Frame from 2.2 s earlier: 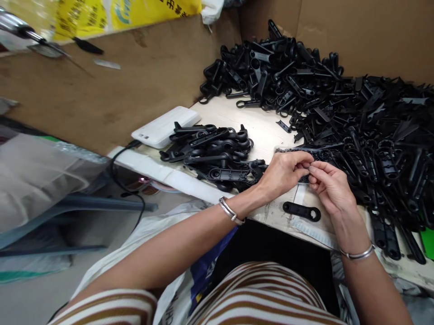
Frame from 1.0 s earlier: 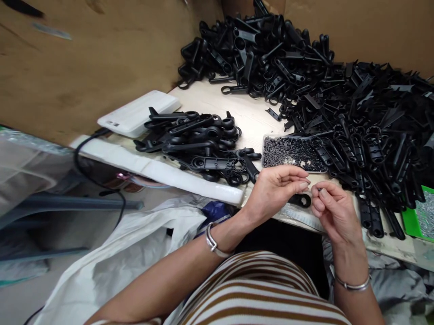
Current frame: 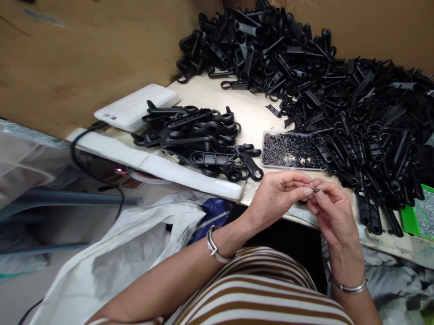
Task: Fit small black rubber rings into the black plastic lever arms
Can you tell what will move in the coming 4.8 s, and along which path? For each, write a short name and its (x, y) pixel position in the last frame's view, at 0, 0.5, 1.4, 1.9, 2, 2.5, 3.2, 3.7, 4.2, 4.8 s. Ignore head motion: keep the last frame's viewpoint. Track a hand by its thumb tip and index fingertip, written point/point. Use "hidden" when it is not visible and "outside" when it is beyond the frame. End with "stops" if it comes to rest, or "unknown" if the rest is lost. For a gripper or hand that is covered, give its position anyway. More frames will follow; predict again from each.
small black ring: (315, 189) (313, 189) (316, 201) (306, 199) (306, 201) (308, 200) (307, 202) hidden hidden hidden
left hand: (320, 194)/(314, 186) (311, 191)/(312, 189) (283, 199)/(290, 201) (284, 200)/(294, 198) (285, 200)/(294, 200) (288, 200)/(292, 200) (288, 203)/(294, 205) (289, 204)/(293, 206) (288, 203)/(292, 208) (287, 201)/(293, 203)
right hand: (315, 193)/(318, 189) (315, 194)/(312, 192) (319, 202)/(317, 207) (310, 202)/(307, 203) (308, 202)/(305, 204) (312, 202)/(310, 202) (311, 206)/(309, 208) (306, 206)/(305, 209) (309, 206)/(308, 212) (306, 203)/(307, 210)

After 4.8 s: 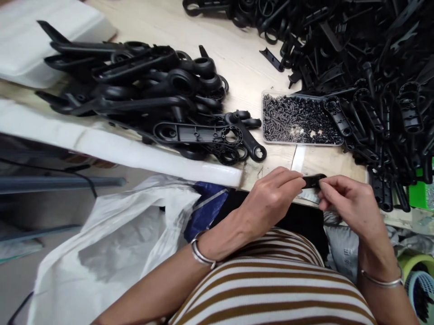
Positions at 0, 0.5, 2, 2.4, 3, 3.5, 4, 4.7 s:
black plastic lever arm: (309, 182) (321, 184) hidden hidden hidden hidden hidden hidden
black plastic lever arm: (250, 142) (250, 142) (250, 142) (250, 140) (273, 154) (295, 170) (305, 170) (305, 170)
left hand: (300, 185)/(307, 187) (309, 193)/(317, 197) (241, 138)/(248, 135) (241, 149)/(262, 150) (298, 166)/(300, 162) (243, 150)/(256, 137) (254, 149)/(257, 131) (292, 162)/(297, 157)
right hand: (319, 185)/(318, 192) (327, 184)/(333, 170) (393, 179)/(402, 163) unknown

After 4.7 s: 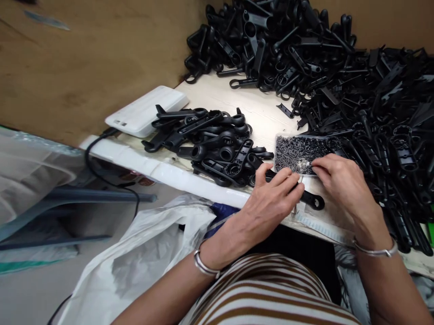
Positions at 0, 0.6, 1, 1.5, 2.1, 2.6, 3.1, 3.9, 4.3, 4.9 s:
black plastic lever arm: (273, 176) (265, 173) (263, 170) stops
left hand: (297, 192)/(301, 188) (290, 191)/(293, 188) (297, 199)/(296, 205) (317, 168)/(318, 173) (315, 162)/(318, 167) (311, 161)/(312, 168) (305, 159)/(305, 161) (297, 181)/(310, 185) (298, 185)/(308, 190) (302, 181)/(305, 187)
right hand: (317, 167)/(311, 170) (311, 164)/(312, 173) (315, 162)/(313, 167) (315, 166)/(317, 176) (320, 160)/(321, 175) (314, 162)/(313, 172) (321, 163)/(320, 167) (328, 154)/(313, 148) (326, 160)/(313, 157) (329, 165)/(321, 164)

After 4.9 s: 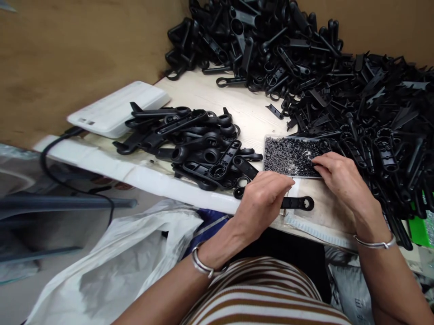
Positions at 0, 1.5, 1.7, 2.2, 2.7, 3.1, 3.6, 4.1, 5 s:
small black ring: hidden (331, 173) (318, 190) (306, 196) (306, 197) (306, 200) (306, 201) (307, 201) (315, 210)
left hand: (289, 183)/(293, 189) (287, 184)/(292, 187) (296, 190)/(301, 191) (302, 197)/(308, 199) (302, 198)/(307, 200) (302, 200)/(308, 202) (300, 200)/(306, 204) (301, 200)/(307, 204) (291, 204)/(294, 207)
right hand: (317, 166)/(310, 165) (330, 172)/(330, 173) (318, 192)/(322, 188) (304, 202)/(308, 197) (304, 204)/(309, 199) (305, 205)/(310, 203) (307, 204)/(305, 203) (310, 205)/(305, 202) (319, 212)/(316, 215)

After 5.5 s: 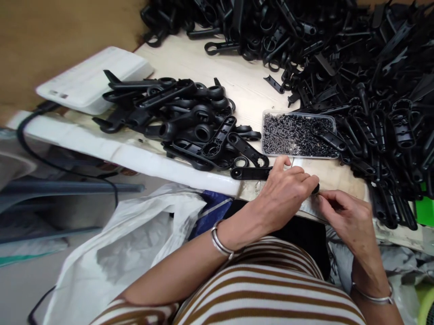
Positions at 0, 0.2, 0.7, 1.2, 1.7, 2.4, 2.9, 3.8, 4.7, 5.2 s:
black plastic lever arm: (304, 185) (305, 185) (305, 185) (303, 188) (305, 188) (305, 188) (309, 188) (341, 198) outside (423, 189)
black plastic lever arm: (254, 173) (254, 173) (254, 173) (254, 173) (254, 173) (254, 173) (254, 173) (256, 170) (272, 177) (287, 182)
left hand: (306, 181)/(309, 190) (303, 180)/(306, 193) (301, 180)/(310, 191) (293, 190)/(306, 187) (298, 193)/(305, 190) (296, 191)/(303, 194) (302, 192)/(309, 188) (267, 180)/(277, 176) (266, 189)/(282, 184) (278, 193)/(295, 189)
right hand: (322, 197)/(318, 201) (321, 198)/(314, 202) (318, 199)/(311, 203) (319, 196)/(315, 199) (311, 195)/(309, 199) (319, 198)/(311, 201) (320, 192)/(327, 181) (354, 188)/(348, 170) outside (417, 196)/(425, 182)

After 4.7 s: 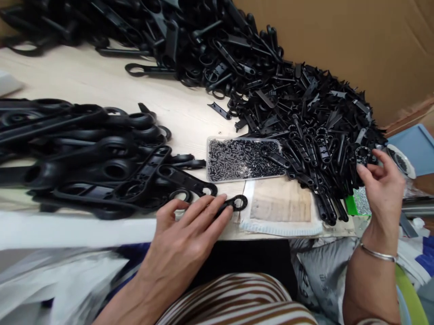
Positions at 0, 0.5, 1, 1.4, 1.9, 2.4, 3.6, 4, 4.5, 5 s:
black plastic lever arm: (366, 157) (344, 190) hidden hidden hidden hidden hidden hidden hidden hidden
black plastic lever arm: (221, 207) (238, 208) (247, 211) (249, 210) (248, 211) (249, 211) (249, 211) (249, 212) (251, 211) (247, 211)
left hand: (213, 222)/(233, 212) (229, 223)/(247, 214) (245, 215)/(250, 202) (247, 213)/(251, 201) (247, 214)/(252, 202) (249, 215)/(253, 205) (248, 214)/(251, 202) (248, 216)/(251, 205) (249, 216)/(252, 205) (240, 194)/(244, 195)
right hand: (356, 165)/(369, 151) (342, 196)/(346, 184) (330, 199)/(330, 189) (273, 211)/(267, 206) (265, 212)/(258, 208) (263, 213)/(257, 209) (265, 209)/(258, 208) (263, 209)/(259, 209) (270, 204)/(266, 207) (278, 180)/(274, 180)

